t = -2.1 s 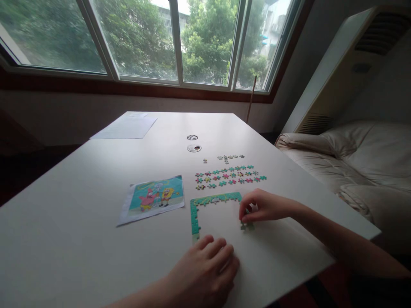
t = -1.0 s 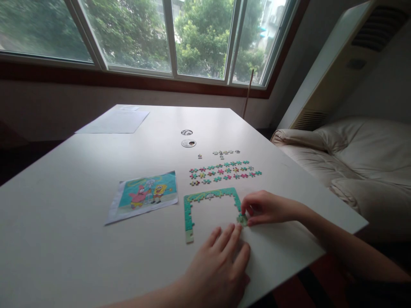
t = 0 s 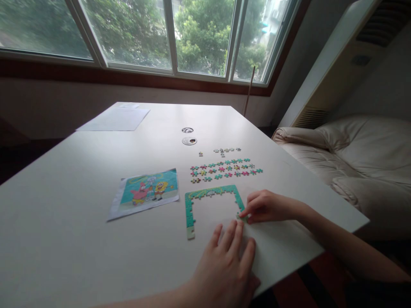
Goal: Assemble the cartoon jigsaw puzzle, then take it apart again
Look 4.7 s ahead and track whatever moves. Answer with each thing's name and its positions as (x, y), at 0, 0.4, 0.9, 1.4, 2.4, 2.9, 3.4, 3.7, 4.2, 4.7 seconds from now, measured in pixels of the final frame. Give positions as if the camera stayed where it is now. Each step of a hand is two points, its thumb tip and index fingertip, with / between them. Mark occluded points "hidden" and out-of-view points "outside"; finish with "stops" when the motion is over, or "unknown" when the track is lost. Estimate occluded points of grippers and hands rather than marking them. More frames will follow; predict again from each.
left hand: (259, 283)/(254, 240) (259, 283)/(253, 241) (259, 286)/(254, 242) (249, 290)/(251, 250) (177, 249)/(193, 236) stops
right hand: (250, 223)/(241, 220) (251, 224)/(240, 212) (249, 220)/(245, 211) (250, 220)/(243, 209) (249, 222)/(242, 211) (248, 215)/(242, 210) (243, 155)/(240, 155) (237, 150)/(232, 147) (233, 152)/(232, 148) (234, 151)/(234, 149)

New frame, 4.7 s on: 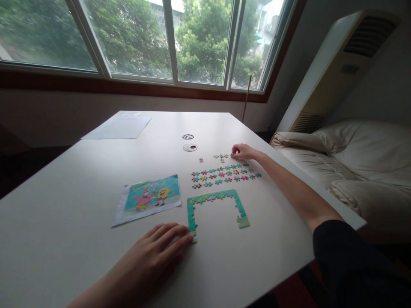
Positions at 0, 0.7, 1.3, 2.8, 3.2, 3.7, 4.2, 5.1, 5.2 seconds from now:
pale green edge puzzle piece: (232, 155) (215, 226) stops
yellow and green puzzle piece: (227, 156) (227, 156) (227, 156) (226, 156) (228, 155) (227, 213) stops
purple and green puzzle piece: (201, 160) (201, 160) (201, 160) (201, 160) (201, 160) (201, 160) (201, 160) (212, 190) (218, 207)
right hand: (233, 157)/(233, 155) (219, 218)/(219, 215) (218, 230)/(215, 223) (226, 160)/(225, 157) (227, 159)/(226, 156) (228, 216)/(227, 214) (213, 168)/(211, 165) (212, 189)/(209, 186) (217, 207)/(216, 203)

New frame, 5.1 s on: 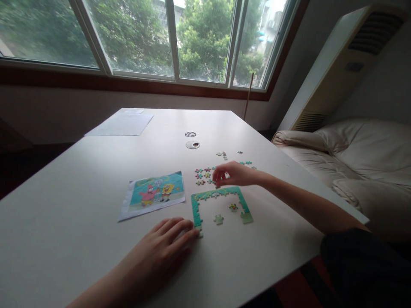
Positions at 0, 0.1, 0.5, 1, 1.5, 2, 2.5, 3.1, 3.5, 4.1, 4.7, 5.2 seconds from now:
pale green edge puzzle piece: (219, 220) (219, 220) (219, 220) (219, 222) (208, 232) (206, 231) stops
purple and green puzzle piece: (217, 186) (224, 202) (225, 210) stops
left hand: (186, 244)/(201, 234) (186, 244)/(201, 234) (186, 245)/(201, 236) (187, 245)/(201, 235) (188, 244)/(201, 235) (188, 246)/(201, 235) (191, 248)/(204, 233) (192, 251)/(206, 233) (194, 252)/(205, 234) (177, 234)/(167, 210) (169, 235)/(158, 213) (171, 237)/(161, 215)
right hand: (217, 185)/(214, 182) (223, 202)/(221, 198) (227, 208)/(225, 205) (223, 226)/(222, 218) (211, 236)/(210, 227) (217, 217)/(218, 210) (235, 200)/(234, 200) (234, 201)/(233, 200) (233, 202)/(232, 202) (233, 202)/(233, 203) (233, 202)/(232, 202) (228, 208)/(226, 206)

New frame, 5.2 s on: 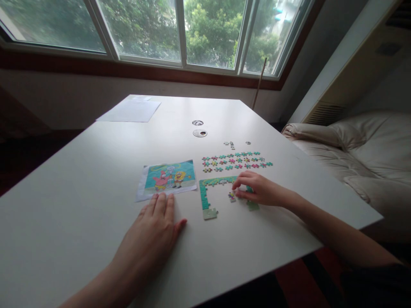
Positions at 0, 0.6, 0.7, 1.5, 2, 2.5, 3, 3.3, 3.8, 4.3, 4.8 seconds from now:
yellow and green puzzle piece: (240, 196) (240, 196) (240, 196) (240, 196) (240, 196) (239, 196) (239, 197) (235, 196) (224, 207) stops
purple and green puzzle piece: (232, 197) (233, 200) (229, 205) (218, 211) stops
left hand: (181, 218)/(171, 197) (201, 234)/(202, 209) (204, 240)/(210, 214) (204, 239)/(213, 216) stops
right hand: (237, 195)/(234, 193) (235, 204)/(233, 199) (232, 207)/(231, 204) (220, 213)/(219, 212) (241, 191)/(241, 189) (240, 201)/(242, 195) (241, 203)/(242, 196) (237, 201)/(236, 198) (224, 213)/(224, 209) (228, 209)/(227, 208) (227, 212)/(225, 214)

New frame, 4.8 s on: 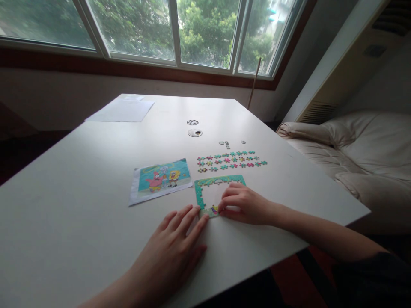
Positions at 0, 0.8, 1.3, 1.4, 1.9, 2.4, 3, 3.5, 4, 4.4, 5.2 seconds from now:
dark-patterned green puzzle piece: (243, 142) (243, 142) (243, 142) (243, 142) (243, 142) (243, 142) (243, 142) (243, 142) (244, 141) (249, 173) (252, 176)
left hand: (199, 242)/(208, 218) (200, 241)/(209, 219) (215, 247)/(219, 226) (221, 248)/(225, 230) (224, 244)/(230, 229) (225, 245)/(230, 230) (224, 244)/(230, 230) stops
right hand: (222, 213)/(220, 214) (252, 208)/(236, 179) (252, 208)/(237, 178) (252, 207)/(237, 178) (252, 207)/(237, 178) (252, 208)/(237, 178) (250, 163)/(245, 159) (244, 143)/(242, 140) (242, 144)/(243, 141) (249, 173)/(249, 172) (232, 146)/(234, 146)

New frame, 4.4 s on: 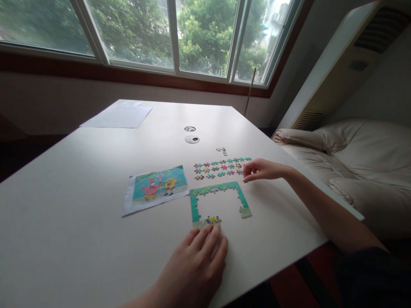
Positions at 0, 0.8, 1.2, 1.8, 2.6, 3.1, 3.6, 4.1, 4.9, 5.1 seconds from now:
striped pale green puzzle piece: (225, 154) (225, 154) (226, 155) (231, 176) (228, 210) (227, 211) (222, 217) stops
right hand: (246, 181)/(246, 180) (229, 153)/(231, 153) (225, 159)/(225, 154) (231, 174)/(231, 171) (229, 219)/(228, 207) (228, 222)/(225, 209) (225, 227)/(223, 214) (223, 227)/(223, 218) (251, 187)/(248, 183) (251, 188)/(250, 184)

